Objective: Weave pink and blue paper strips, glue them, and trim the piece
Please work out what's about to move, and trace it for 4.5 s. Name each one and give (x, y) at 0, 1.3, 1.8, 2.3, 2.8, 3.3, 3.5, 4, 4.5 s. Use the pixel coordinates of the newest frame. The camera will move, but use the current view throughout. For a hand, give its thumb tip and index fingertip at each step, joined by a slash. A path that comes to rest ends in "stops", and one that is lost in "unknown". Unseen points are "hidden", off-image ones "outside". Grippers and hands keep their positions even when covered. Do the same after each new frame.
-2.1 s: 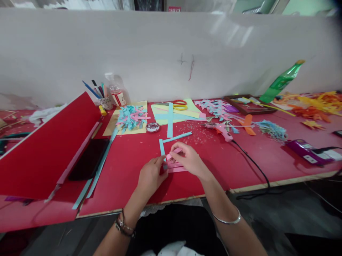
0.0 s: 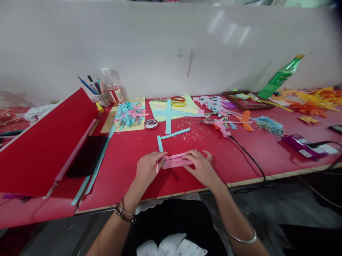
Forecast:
pink and blue woven paper strips: (175, 161) (175, 161) (174, 159) (172, 161) (175, 159) (174, 157) (173, 157) (172, 157) (168, 157)
left hand: (165, 158)/(168, 155) (167, 164)/(168, 163) (166, 166)/(168, 164) (163, 162)/(167, 163) (164, 159)/(166, 163) (163, 160)/(166, 163) (163, 160)/(166, 163) (165, 158)/(166, 163) (166, 162)/(164, 162)
right hand: (185, 163)/(182, 160) (189, 161)/(188, 154) (183, 151)/(179, 151) (183, 148)/(187, 155) (186, 157)/(191, 146) (187, 156)/(187, 145) (186, 156)/(185, 148) (183, 152)/(178, 150) (165, 157)/(156, 150)

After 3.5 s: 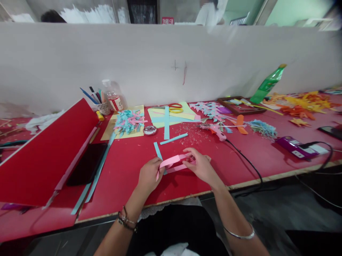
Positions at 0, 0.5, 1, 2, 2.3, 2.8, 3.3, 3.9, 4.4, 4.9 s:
folded light blue paper strip: (174, 139) (174, 139) (174, 139) (172, 141) (177, 133) (179, 138) (177, 149) (168, 160) (165, 162) (163, 177)
right hand: (185, 161)/(184, 152) (182, 156)/(177, 155) (164, 162)/(155, 156) (182, 140)/(181, 140) (181, 136)/(183, 141) (179, 145)/(181, 147) (179, 159)/(179, 162) (178, 175)/(172, 174) (178, 175)/(170, 175) (177, 180)/(171, 182)

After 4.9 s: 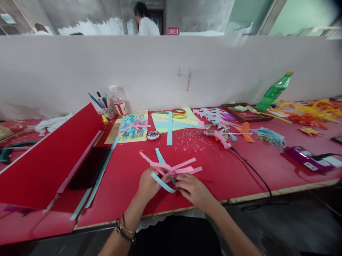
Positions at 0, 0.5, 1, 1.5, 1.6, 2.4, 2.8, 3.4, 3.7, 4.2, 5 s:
folded light blue paper strip: (165, 184) (164, 188) (174, 195) (182, 201) (183, 199) (184, 198) stops
right hand: (180, 188)/(173, 190) (178, 187)/(173, 190) (179, 187)/(172, 190) (180, 187)/(172, 190) (181, 188)/(172, 190) (186, 177)/(177, 174) (184, 169)/(188, 159) (189, 164)/(184, 164) (190, 164)/(182, 162) (165, 167)/(161, 162) (163, 162)/(159, 162)

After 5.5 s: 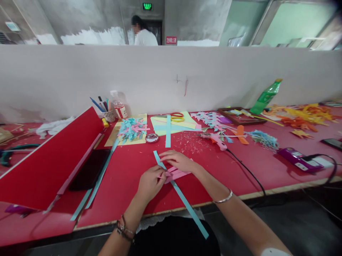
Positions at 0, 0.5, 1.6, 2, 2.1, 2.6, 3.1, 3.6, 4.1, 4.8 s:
folded light blue paper strip: (180, 193) (178, 194) (177, 196) (178, 196) (178, 196) (178, 197) (178, 197) (178, 197) (179, 195) (163, 158)
right hand: (168, 159)/(160, 162) (168, 167)/(160, 162) (167, 166)/(160, 160) (166, 167)/(160, 160) (166, 167)/(160, 160) (174, 158)/(167, 153) (193, 205)/(176, 187) (176, 203)/(168, 184) (174, 180)/(167, 181) (171, 175)/(171, 177)

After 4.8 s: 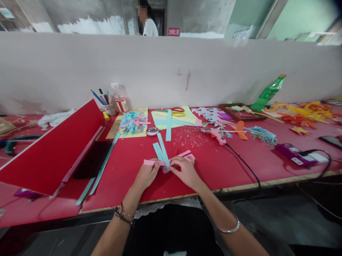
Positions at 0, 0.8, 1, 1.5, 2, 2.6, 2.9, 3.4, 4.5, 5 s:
left hand: (159, 161)/(164, 167) (157, 159)/(158, 170) (157, 159)/(158, 170) (159, 161)/(161, 169) (166, 172)/(165, 171) (165, 171)/(167, 169) (165, 170)/(167, 168) (165, 170)/(168, 169) (163, 167)/(164, 162) (164, 170)/(165, 161)
right hand: (170, 167)/(170, 169) (171, 167)/(169, 165) (170, 168)/(168, 167) (171, 168)/(166, 160) (170, 168)/(168, 165) (171, 167)/(168, 168) (175, 160)/(164, 158) (161, 148)/(156, 145) (162, 148)/(157, 144) (175, 137)/(170, 137)

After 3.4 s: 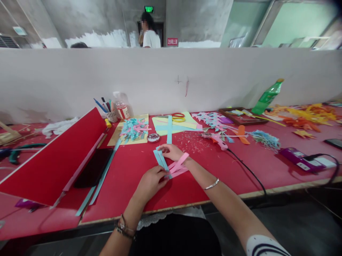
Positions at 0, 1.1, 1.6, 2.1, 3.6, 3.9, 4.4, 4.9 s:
pink and blue woven paper strips: (174, 168) (175, 169) (175, 169) (176, 169) (175, 159) (170, 160) stops
folded light blue paper strip: (163, 161) (163, 159) (163, 160) (163, 160) (164, 152) (163, 149) stops
left hand: (167, 178)/(170, 176) (164, 174)/(166, 169) (166, 177)/(166, 168) (167, 177)/(167, 168) (164, 167)/(166, 160) (166, 168)/(166, 159) (161, 168)/(160, 160) (162, 166)/(161, 166)
right hand: (163, 155)/(158, 151) (164, 154)/(159, 150) (176, 143)/(171, 143) (185, 136)/(180, 135) (179, 137)/(175, 138) (172, 161)/(166, 153) (168, 167)/(163, 156) (169, 166)/(165, 156)

